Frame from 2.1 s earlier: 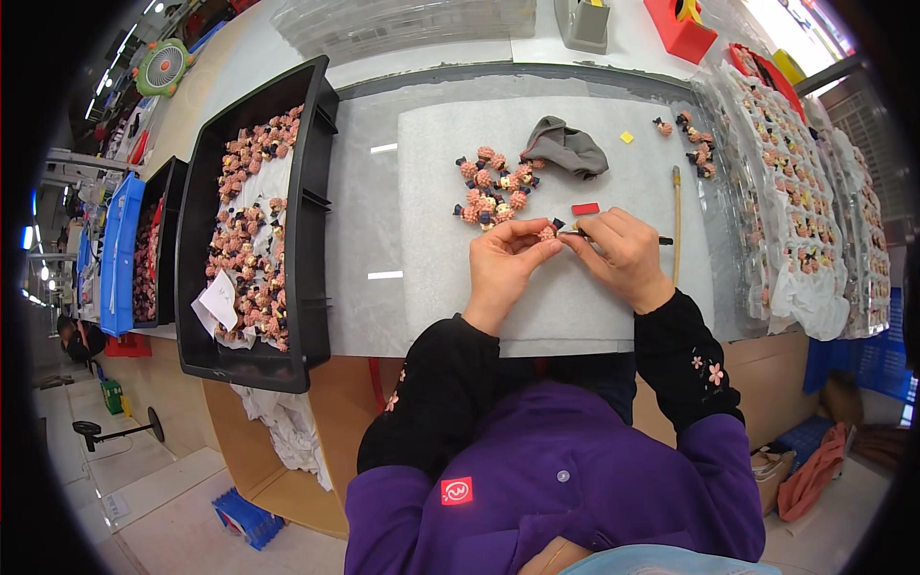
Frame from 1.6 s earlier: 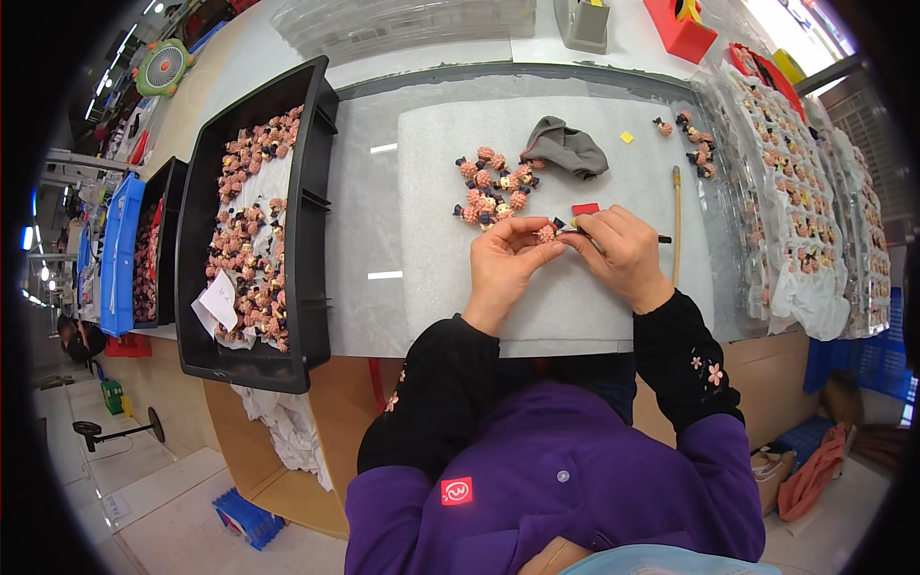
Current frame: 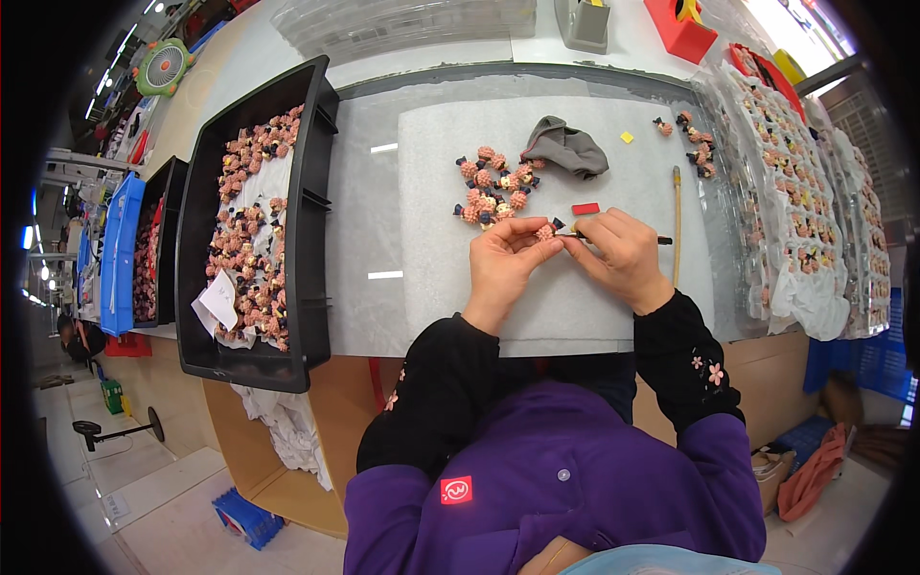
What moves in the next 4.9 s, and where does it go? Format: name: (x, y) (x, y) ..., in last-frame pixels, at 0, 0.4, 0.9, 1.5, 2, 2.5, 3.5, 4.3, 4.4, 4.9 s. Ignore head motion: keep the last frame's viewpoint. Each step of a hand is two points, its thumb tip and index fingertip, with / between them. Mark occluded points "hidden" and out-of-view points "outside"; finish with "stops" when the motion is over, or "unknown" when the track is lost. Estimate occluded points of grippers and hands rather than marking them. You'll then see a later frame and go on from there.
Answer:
small pink and dark figurine: (548, 230) (545, 230) (550, 227) (549, 240) (548, 230) (551, 225) (551, 229) (552, 243) (552, 243) (588, 246)
black-handled craft knife: (615, 237) (632, 216) stops
small yellow square sticker: (627, 138) (627, 138) (627, 138) (627, 138) (627, 138) (630, 131) (552, 197) (564, 229) (563, 234) (556, 236)
left hand: (556, 242)/(545, 221) (553, 244)/(544, 218) (552, 242)/(544, 213) (554, 242)/(551, 217) (550, 244)/(549, 213) (555, 245)/(547, 210) (558, 243)/(552, 213) (549, 231)/(550, 216) (545, 232)/(544, 217) (537, 242)/(534, 226)
right hand: (574, 238)/(583, 229) (611, 196)/(619, 186) (674, 205)/(690, 183) (691, 219)/(692, 195) (649, 207)/(652, 189) (624, 136)/(631, 118) (565, 229)/(559, 194) (571, 246)/(573, 229) (565, 253)/(568, 242) (559, 264)/(568, 246)

